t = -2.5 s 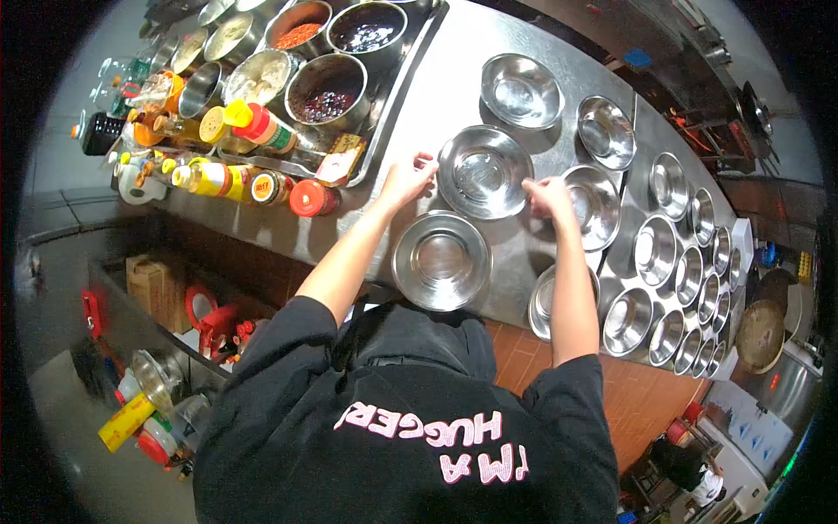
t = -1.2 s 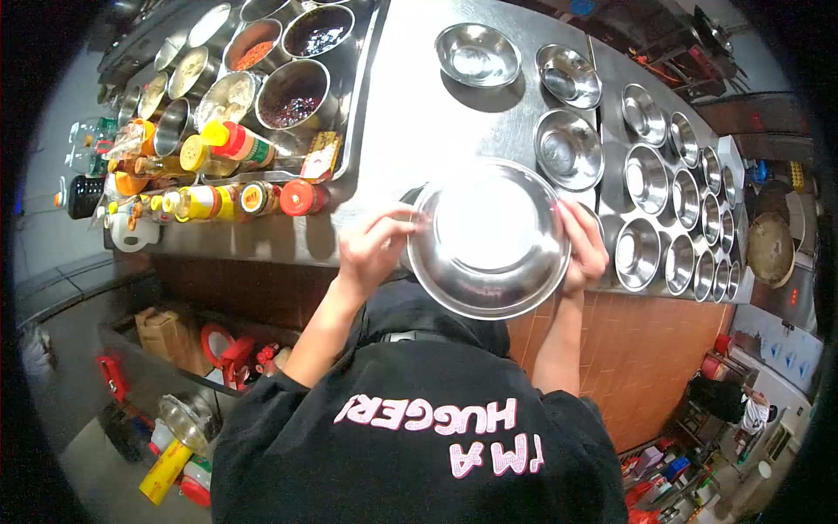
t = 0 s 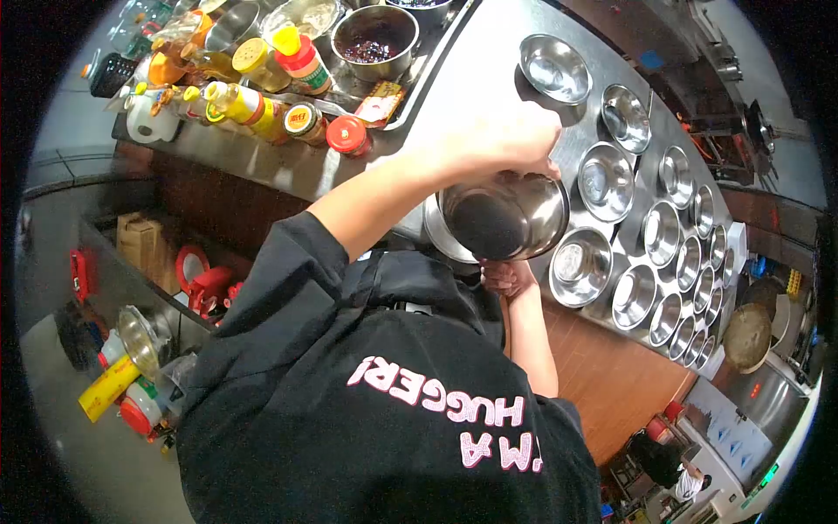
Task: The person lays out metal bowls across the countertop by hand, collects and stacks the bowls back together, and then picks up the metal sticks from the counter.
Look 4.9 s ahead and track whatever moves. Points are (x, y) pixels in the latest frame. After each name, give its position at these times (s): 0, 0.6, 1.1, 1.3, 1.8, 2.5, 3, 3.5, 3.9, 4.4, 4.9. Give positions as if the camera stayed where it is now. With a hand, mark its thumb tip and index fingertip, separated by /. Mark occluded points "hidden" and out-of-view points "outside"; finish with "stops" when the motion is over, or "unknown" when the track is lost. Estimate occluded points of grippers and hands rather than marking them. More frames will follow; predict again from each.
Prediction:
steel bowl: (504, 215) (541, 153) (530, 142) stops
steel bowl: (440, 231) (440, 231) (471, 213) (467, 221) (478, 268) (532, 314) (538, 312) (505, 285) (482, 237) (488, 228) (488, 228)
left hand: (556, 175)/(536, 157) (441, 191)/(431, 177) (427, 206)/(426, 199) (423, 218)/(433, 209) (426, 225)/(429, 222) (515, 353)/(526, 357) (586, 318)/(566, 290) (479, 273)/(477, 258) (440, 224)/(431, 205) (482, 248)/(481, 234) (562, 258)/(557, 245)
right hand: (498, 241)/(485, 253) (557, 193)/(553, 201) (545, 207)/(539, 214) (503, 247)/(505, 253) (532, 284)/(541, 292) (537, 288)/(533, 276) (529, 305)/(522, 309) (525, 304)/(522, 307) (513, 255)/(509, 260) (555, 302)/(540, 310) (588, 294)/(585, 294)

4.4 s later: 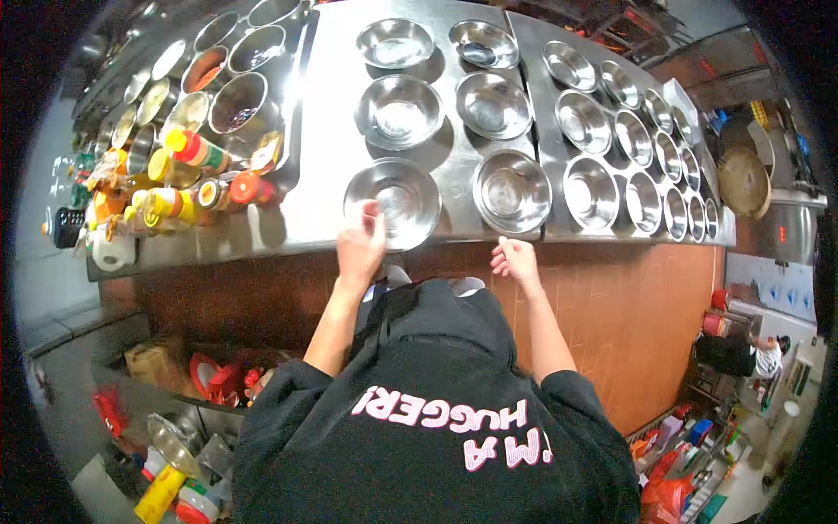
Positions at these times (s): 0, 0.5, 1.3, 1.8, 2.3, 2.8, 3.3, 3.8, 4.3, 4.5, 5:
steel bowl: (512, 191) (512, 190) (556, 234) (558, 226) (541, 215) (510, 198) (520, 191) stops
steel bowl: (494, 106) (494, 106) (494, 106) (494, 106) (494, 106) (494, 106) (494, 106) (491, 107) (520, 114) (538, 147) (566, 155)
left hand: (381, 216)/(376, 205) (482, 192)/(474, 184) (492, 206)/(496, 203) (601, 202)/(575, 194) (557, 174)/(547, 180) (473, 194)/(458, 192) (474, 163)/(468, 164) (468, 117)/(467, 125) (485, 122)/(482, 120) (499, 123)/(507, 110) (530, 118)/(542, 104)
right hand: (502, 236)/(495, 253) (540, 215)/(538, 218) (596, 229)/(604, 215) (548, 222)/(535, 222) (543, 240)/(534, 246) (534, 221)/(529, 223) (564, 181)/(555, 184) (531, 118)/(525, 117) (552, 130)/(550, 135) (587, 128)/(583, 115) (621, 145)/(623, 129)

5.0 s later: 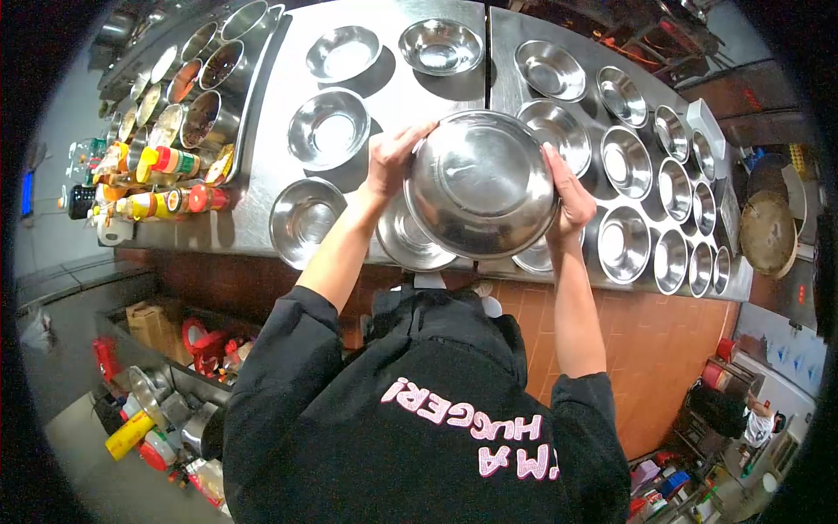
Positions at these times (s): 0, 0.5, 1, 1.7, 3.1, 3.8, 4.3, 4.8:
steel bowl: (481, 185) (503, 154) (480, 164) (436, 129) (429, 125) stops
steel bowl: (440, 47) (440, 47) (440, 47) (440, 47) (501, 128) (539, 237) (571, 249) (611, 292)
left hand: (424, 141)/(435, 124) (493, 179)/(471, 183) (494, 143)/(482, 143) (394, 130)/(381, 137) (443, 140)/(442, 137) (508, 207)/(509, 195) (544, 248)/(539, 262) (553, 273)/(570, 268)
right hand: (549, 176)/(551, 154) (517, 188)/(508, 188) (498, 195)/(488, 204) (473, 151)/(471, 159) (546, 162)/(546, 165) (617, 264)/(624, 242) (642, 275)/(643, 270) (648, 266)/(655, 261)

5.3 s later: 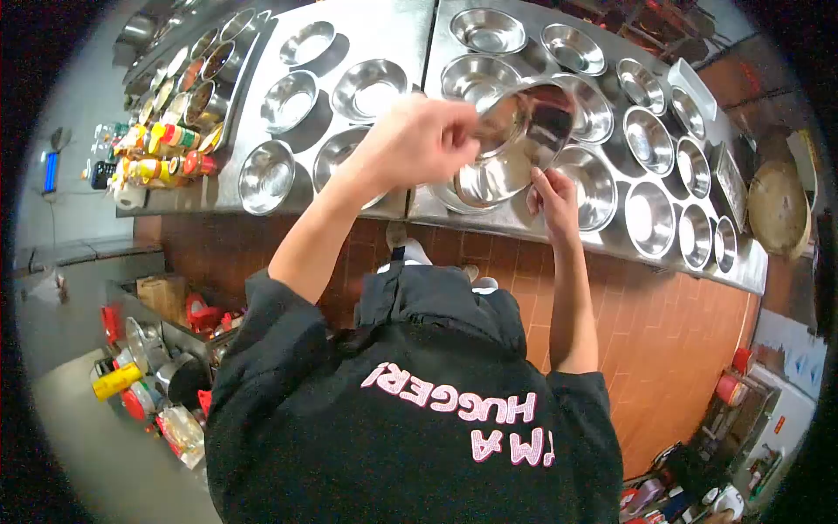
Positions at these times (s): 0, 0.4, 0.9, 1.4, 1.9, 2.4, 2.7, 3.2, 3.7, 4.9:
steel bowl: (513, 144) (479, 145) (412, 45) (377, 35) stops
steel bowl: (488, 31) (488, 31) (488, 31) (488, 31) (488, 31) (489, 19) (492, 35) (476, 76) (498, 61) (483, 27)
left hand: (473, 143)/(449, 139) (465, 92)/(446, 104) (335, 136)/(337, 154) (308, 148)/(310, 162) (399, 47)/(403, 51) (456, 25)/(448, 25) (438, 26)/(435, 22) (418, 56)/(410, 56) (438, 89)/(438, 85) (428, 122)/(429, 137)
right hand: (535, 172)/(533, 182) (510, 184)/(521, 195) (445, 69)/(446, 75) (394, 46)/(396, 53) (521, 47)/(525, 61) (521, 36)/(524, 41) (539, 35)/(540, 30) (544, 68)/(542, 60) (546, 102)/(547, 99) (513, 45)/(515, 49)

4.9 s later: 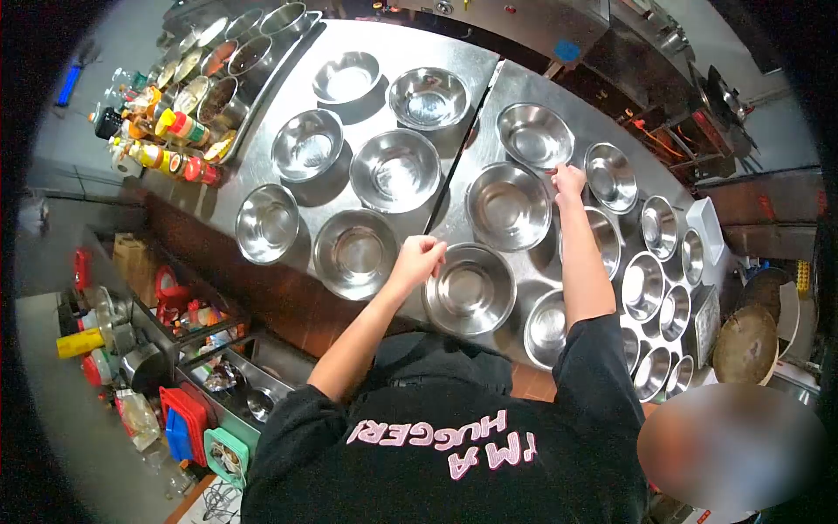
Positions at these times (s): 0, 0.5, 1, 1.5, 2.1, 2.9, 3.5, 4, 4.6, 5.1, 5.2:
steel bowl: (508, 206) (508, 206) (525, 199) (500, 268) (520, 257) (509, 218) (512, 200) stops
steel bowl: (469, 288) (469, 288) (469, 288) (469, 288) (469, 288) (469, 288) (469, 288) (475, 295) (448, 322) (486, 334) (504, 336)
left hand: (444, 245)/(441, 262) (455, 201)/(451, 198) (476, 185)/(472, 180) (451, 211)/(458, 200) (547, 226)/(513, 223) (469, 182)/(464, 180) (439, 255)/(431, 250) (430, 276)/(424, 271) (406, 289)/(414, 281) (518, 332)/(493, 334) (548, 323)/(520, 320)
right hand: (557, 161)/(557, 169) (553, 221)/(559, 228) (562, 240)/(568, 236) (549, 324)/(547, 315) (525, 264)/(519, 253) (540, 244)/(539, 243) (515, 303)/(523, 302) (516, 330)/(523, 324) (502, 380)/(496, 380) (496, 317)/(491, 307) (509, 324)/(499, 312)

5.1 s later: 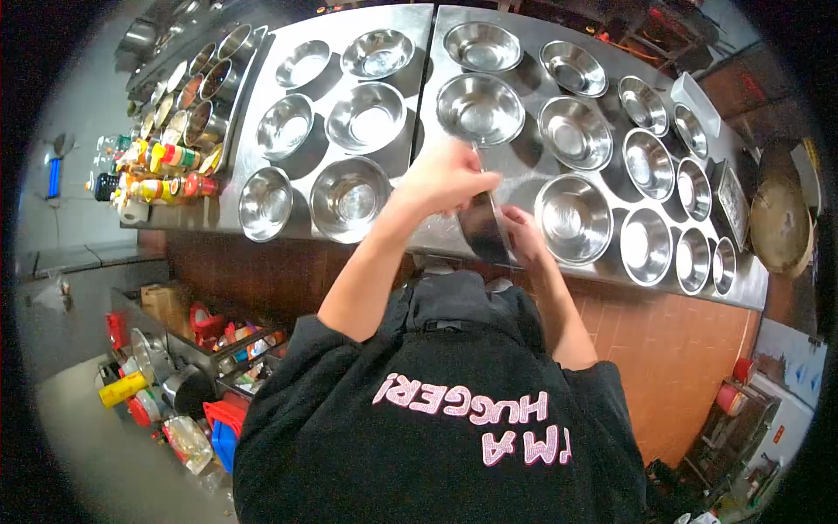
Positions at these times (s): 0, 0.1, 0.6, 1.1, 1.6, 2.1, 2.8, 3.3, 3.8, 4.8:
steel bowl: (486, 225) (503, 222) (493, 208) (467, 199) stops
steel bowl: (574, 219) (574, 219) (574, 219) (574, 219) (574, 219) (575, 226) (590, 277) (601, 237) (592, 271) (574, 225)
left hand: (496, 181)/(472, 193) (528, 166)/(498, 175) (481, 160)/(466, 173) (432, 183)/(417, 184) (540, 228)/(521, 216) (544, 236)/(535, 235) (544, 236)/(551, 225) (592, 255)/(584, 250) (636, 241)/(616, 252) (528, 236)/(527, 224)
right hand: (497, 214)/(490, 208) (510, 214)/(498, 208) (521, 232)/(512, 231) (510, 225)/(504, 219) (603, 256)/(600, 263) (600, 251)/(595, 250) (646, 278)/(645, 266) (605, 256)/(603, 255) (571, 285)/(563, 294) (600, 255)/(593, 261)

